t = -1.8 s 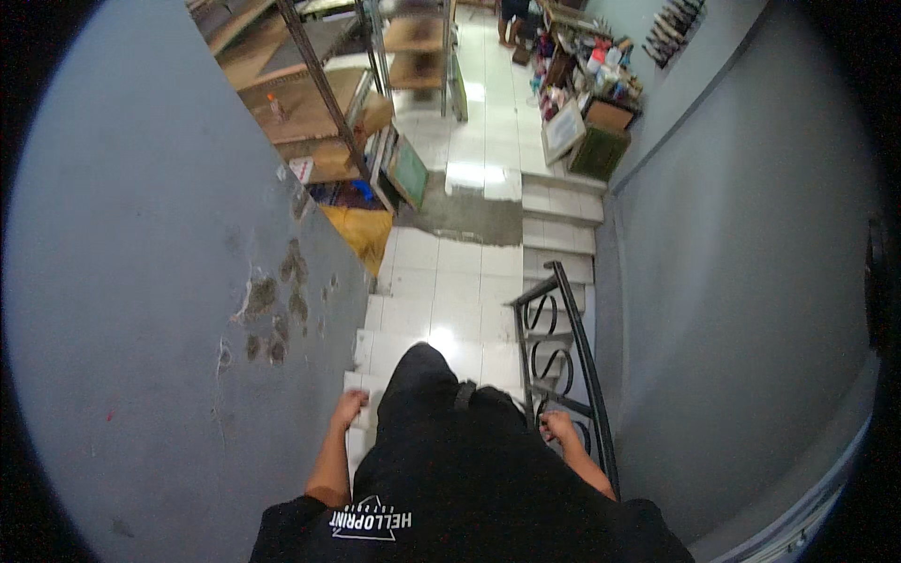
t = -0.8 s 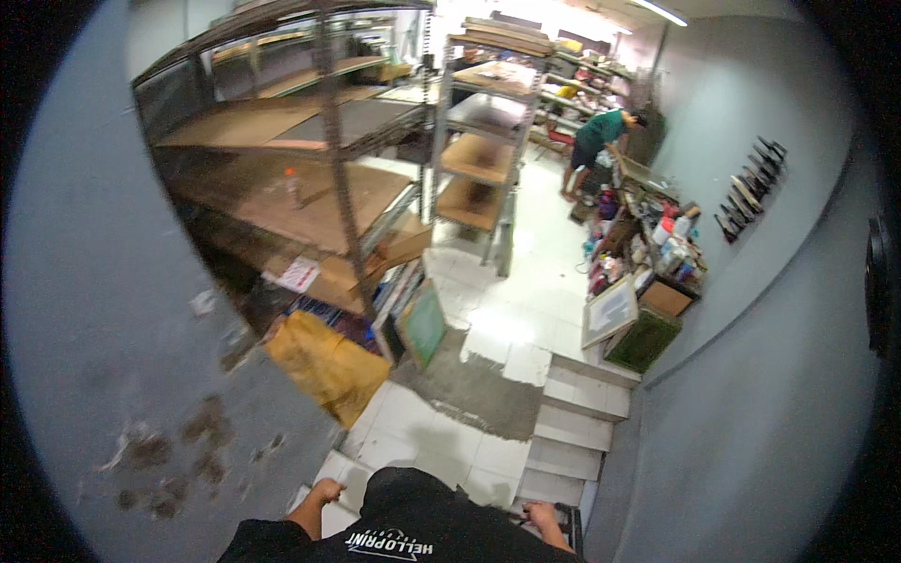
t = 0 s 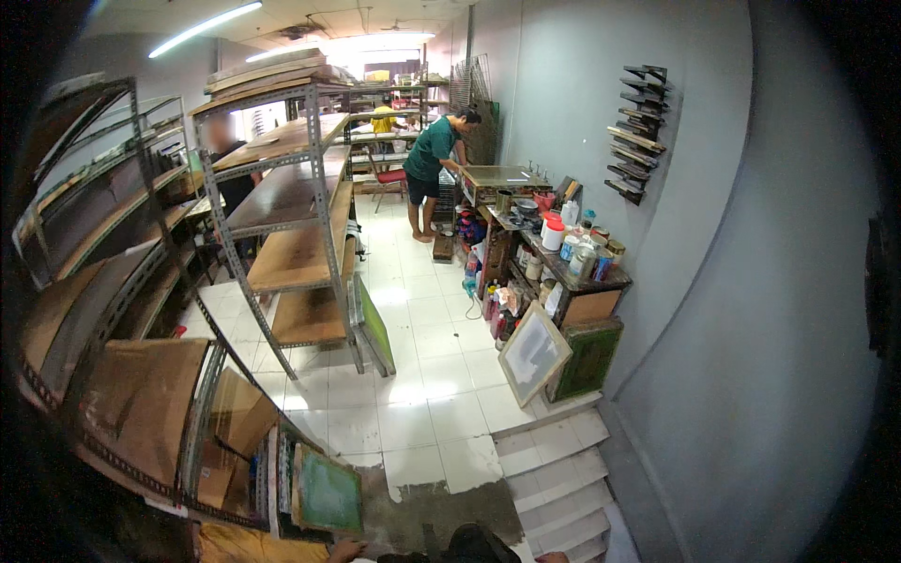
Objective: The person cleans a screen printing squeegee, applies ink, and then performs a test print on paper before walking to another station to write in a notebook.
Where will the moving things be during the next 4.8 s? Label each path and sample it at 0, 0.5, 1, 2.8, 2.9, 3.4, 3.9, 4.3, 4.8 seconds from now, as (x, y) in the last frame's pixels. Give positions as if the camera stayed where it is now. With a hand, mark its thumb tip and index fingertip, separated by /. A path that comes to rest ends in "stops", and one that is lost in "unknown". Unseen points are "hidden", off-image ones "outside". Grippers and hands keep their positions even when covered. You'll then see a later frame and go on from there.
left hand: (355, 541)/(353, 546) (376, 451)/(371, 459) (392, 375)/(387, 382) (389, 228)/(386, 235) (394, 241)/(389, 248) (391, 241)/(387, 247) (439, 187)/(438, 192) (460, 178)/(460, 179) (462, 180)/(461, 182)
right hand: (523, 560)/(525, 559) (514, 449)/(516, 454) (508, 370)/(510, 369) (456, 270)/(456, 273) (452, 246)/(454, 248) (449, 185)/(451, 187) (476, 190)/(484, 188) (480, 195)/(489, 195) (482, 195)/(490, 198)

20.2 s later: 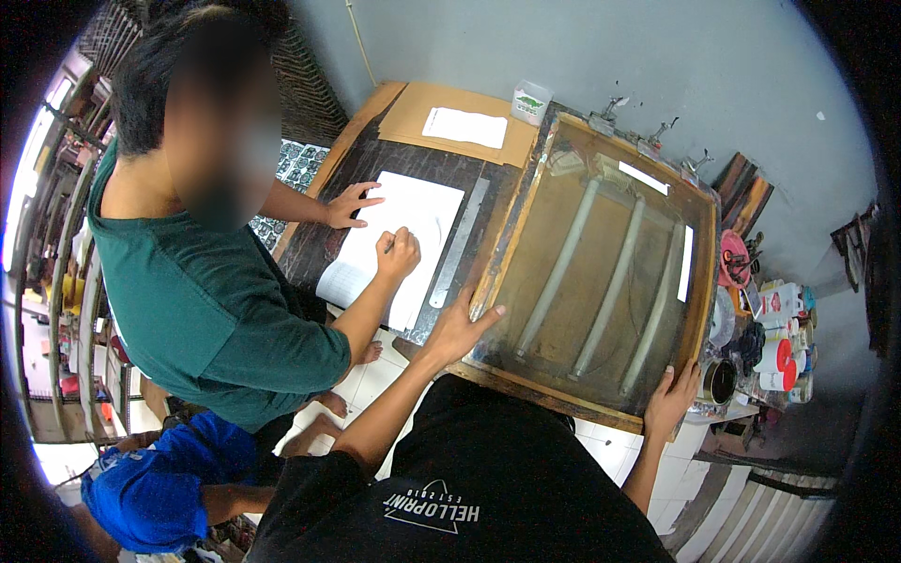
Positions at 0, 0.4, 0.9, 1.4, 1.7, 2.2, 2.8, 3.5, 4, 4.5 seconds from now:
small dark metal ring: hidden hidden hidden hidden hidden hidden hidden (651, 214) (639, 207) (629, 204)
left hand: (504, 310)/(472, 286) (508, 310)/(481, 294) (506, 310)/(476, 286) (506, 310)/(477, 286) (504, 310)/(475, 287) (504, 308)/(474, 285) (583, 232)/(569, 198) (596, 196)/(587, 180) (610, 212)/(596, 189) (607, 207)/(597, 191)
right hand: (673, 371)/(694, 361) (673, 373)/(696, 361) (673, 370)/(695, 361) (674, 370)/(696, 359) (674, 369)/(696, 359) (674, 369)/(695, 359) (671, 336)/(683, 326) (658, 210)/(657, 204) (639, 214)/(643, 208) (630, 207)/(631, 200)

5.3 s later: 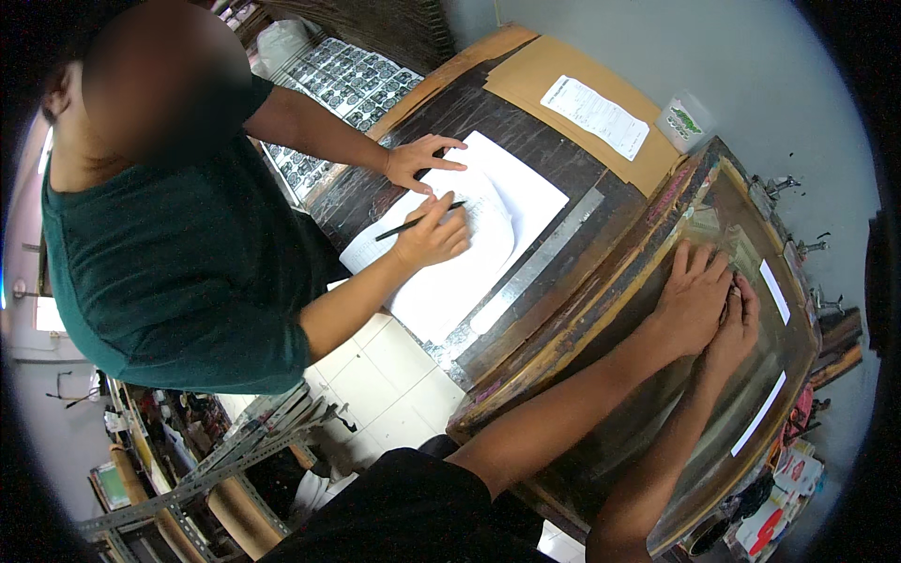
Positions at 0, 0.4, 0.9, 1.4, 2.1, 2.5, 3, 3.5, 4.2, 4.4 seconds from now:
small dark metal ring: (735, 286) (728, 277) (723, 271) (720, 269) (718, 270) (718, 269) (713, 269) stops
left hand: (718, 304)/(724, 274) (620, 161)/(537, 130) (573, 150)/(499, 174) (554, 148)/(499, 190) (536, 148)/(493, 192) (708, 232)/(699, 238) (711, 253)/(696, 247) (712, 253)/(695, 247) (706, 258)/(695, 243) (703, 263)/(693, 246)
right hand: (737, 291)/(737, 274) (732, 283)/(734, 267) (726, 276)/(729, 263) (723, 272)/(727, 259) (721, 272)/(725, 260) (720, 272)/(723, 260) (716, 273)/(719, 259) (713, 273)/(719, 260) stops

